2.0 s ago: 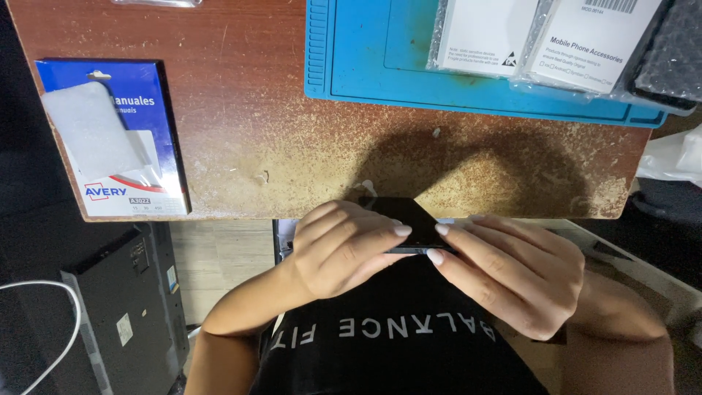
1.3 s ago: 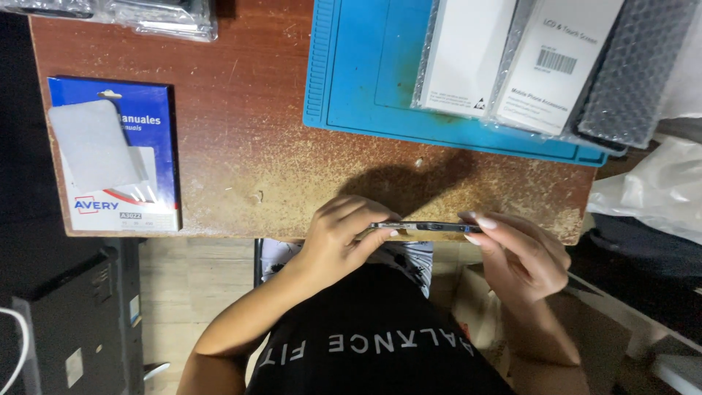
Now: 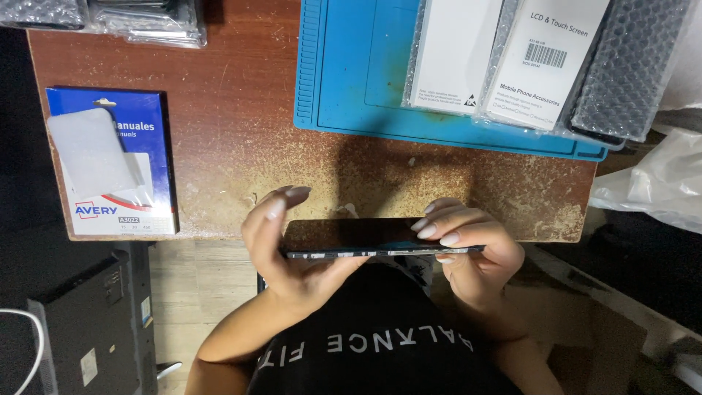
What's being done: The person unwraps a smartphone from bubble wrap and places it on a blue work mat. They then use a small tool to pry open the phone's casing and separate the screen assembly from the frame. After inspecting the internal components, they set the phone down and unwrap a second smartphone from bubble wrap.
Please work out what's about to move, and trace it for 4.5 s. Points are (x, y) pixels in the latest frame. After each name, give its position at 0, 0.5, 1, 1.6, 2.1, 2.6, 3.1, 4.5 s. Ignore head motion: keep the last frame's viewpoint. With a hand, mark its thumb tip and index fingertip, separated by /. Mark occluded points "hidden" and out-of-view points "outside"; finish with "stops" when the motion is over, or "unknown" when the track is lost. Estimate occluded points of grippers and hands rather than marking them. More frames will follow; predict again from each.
black phone screen assembly: (378, 238) (377, 234) (400, 222) (364, 234) (360, 199) (354, 196) (358, 208) (356, 216)
left hand: (368, 243)/(280, 204) (367, 244)/(315, 209) (353, 296)/(358, 231) (371, 237)/(396, 175) (369, 214)/(361, 152) (369, 215)/(346, 150) (369, 213)/(364, 159) (356, 200)/(377, 165)
right hand: (439, 251)/(444, 243) (445, 256)/(452, 249) (466, 237)/(475, 227) (396, 220)/(406, 186) (389, 201)/(391, 200) (395, 188)/(390, 194) (392, 193)/(386, 201) (394, 217)/(387, 203)

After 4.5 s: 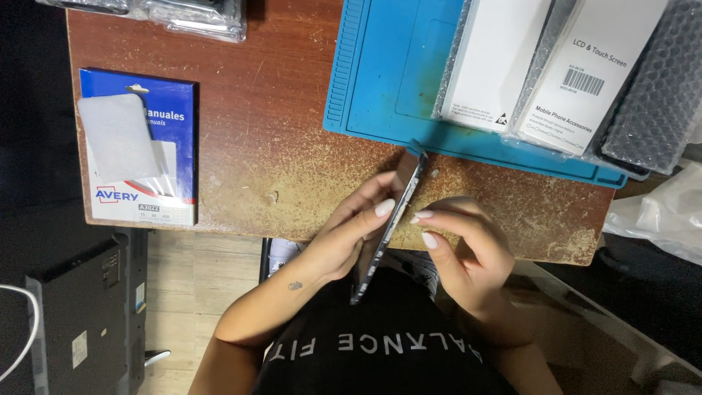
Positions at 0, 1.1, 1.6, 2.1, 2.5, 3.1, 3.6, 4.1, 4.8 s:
black phone screen assembly: (389, 223) (427, 202) (480, 208) (528, 31) (519, 44) (489, 85) stops
labelled bubble wrap pouch: (90, 4) (90, 4) (90, 4) (90, 4) (90, 4) (90, 4) (90, 4) outside outside
left hand: (389, 207)/(408, 173) (410, 216)/(416, 197) (464, 176)/(457, 167) outside/(475, 5) (526, 9)/(472, 21) (393, 155)/(371, 170) (311, 188)/(310, 205) outside outside
right hand: (430, 228)/(424, 213) (434, 199)/(436, 178) (463, 185)/(461, 162) (464, 201)/(451, 193) (459, 207)/(449, 199) (464, 195)/(472, 203) (414, 198)/(419, 196) (396, 171)/(390, 180) (416, 164)/(404, 173)

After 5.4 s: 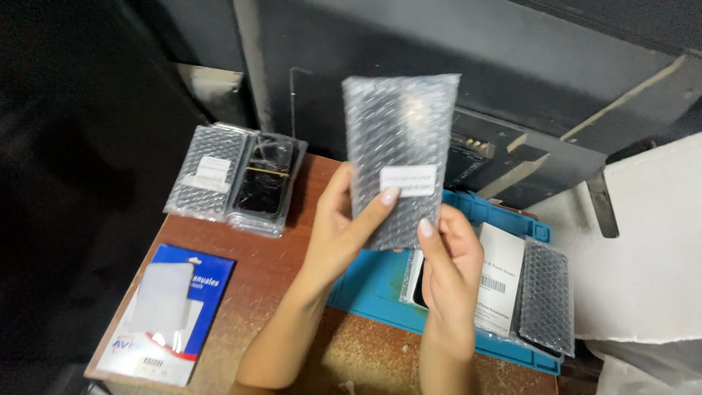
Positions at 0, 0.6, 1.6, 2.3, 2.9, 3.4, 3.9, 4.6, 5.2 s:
labelled bubble wrap pouch: (399, 160) (365, 181) (324, 174) (298, 183) (346, 168) (318, 169) (320, 193) (369, 191) (410, 200)
cracked phone screen assembly: (399, 169) (368, 188) (328, 180) (309, 189) (352, 173) (323, 176) (324, 200) (365, 198) (411, 205)
left hand: (392, 194)/(381, 166) (372, 189)/(370, 186) (263, 173)/(363, 125) (261, 212)/(317, 124) (335, 183)/(347, 184) (266, 176)/(328, 125) (281, 224)/(330, 143) (304, 188)/(317, 158) (294, 163)/(308, 170)
right hand: (424, 221)/(418, 201) (406, 229)/(409, 215) (393, 236)/(401, 228) (386, 232)/(388, 221) (408, 225)/(420, 201) (403, 217)/(392, 210) (387, 222)/(386, 209) (418, 221)/(418, 204) (461, 218)/(468, 208)

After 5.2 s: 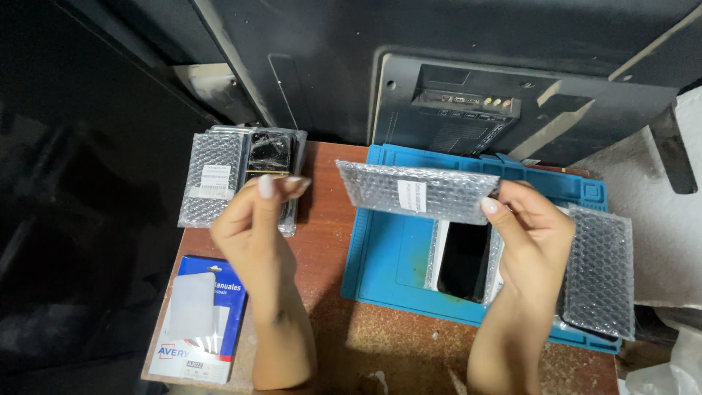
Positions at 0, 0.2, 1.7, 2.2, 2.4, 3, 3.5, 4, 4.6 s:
labelled bubble wrap pouch: (417, 192) (403, 206) (388, 274) (394, 294) stops
cracked phone screen assembly: (422, 194) (409, 206) (470, 191) (424, 201) (415, 204) (419, 195) (437, 200) (438, 222) (440, 229)
left hand: (270, 180)/(289, 183) (325, 173)/(313, 150) (342, 227)/(332, 230) (320, 193)/(344, 190) (346, 210)/(347, 185) (365, 219)/(346, 196) (382, 233)/(389, 219) (411, 273)/(409, 246) (419, 277)/(435, 268)
right hand: (482, 203)/(489, 190) (470, 202)/(472, 190) (556, 204)/(562, 204) (508, 202)/(502, 183) (502, 204)/(494, 184) (512, 188)/(491, 169) (522, 183)/(480, 150) (480, 179)/(445, 159) (463, 191)/(418, 181)

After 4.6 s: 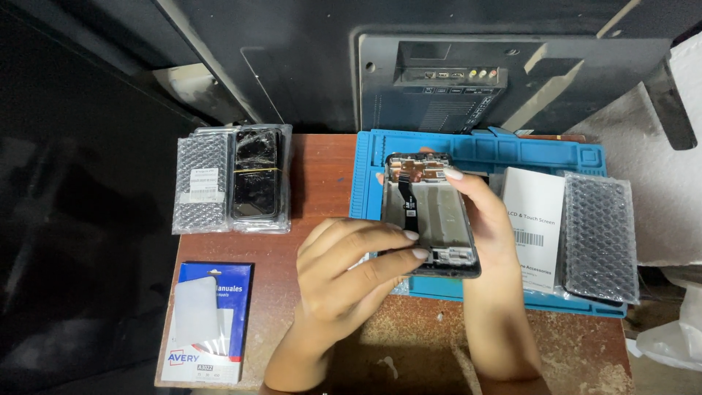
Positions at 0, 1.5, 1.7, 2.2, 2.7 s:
cracked phone screen assembly: (429, 214) (464, 189) (461, 193) (474, 217) (482, 219)
left hand: (407, 266)/(423, 255) (398, 249)/(401, 219) (387, 247)/(395, 213) (378, 249)/(395, 227) (373, 263)/(398, 233)
right hand: (451, 171)/(404, 166) (488, 196)/(473, 165) (492, 194)/(488, 164) (577, 204)/(485, 162) (595, 221)/(502, 155)

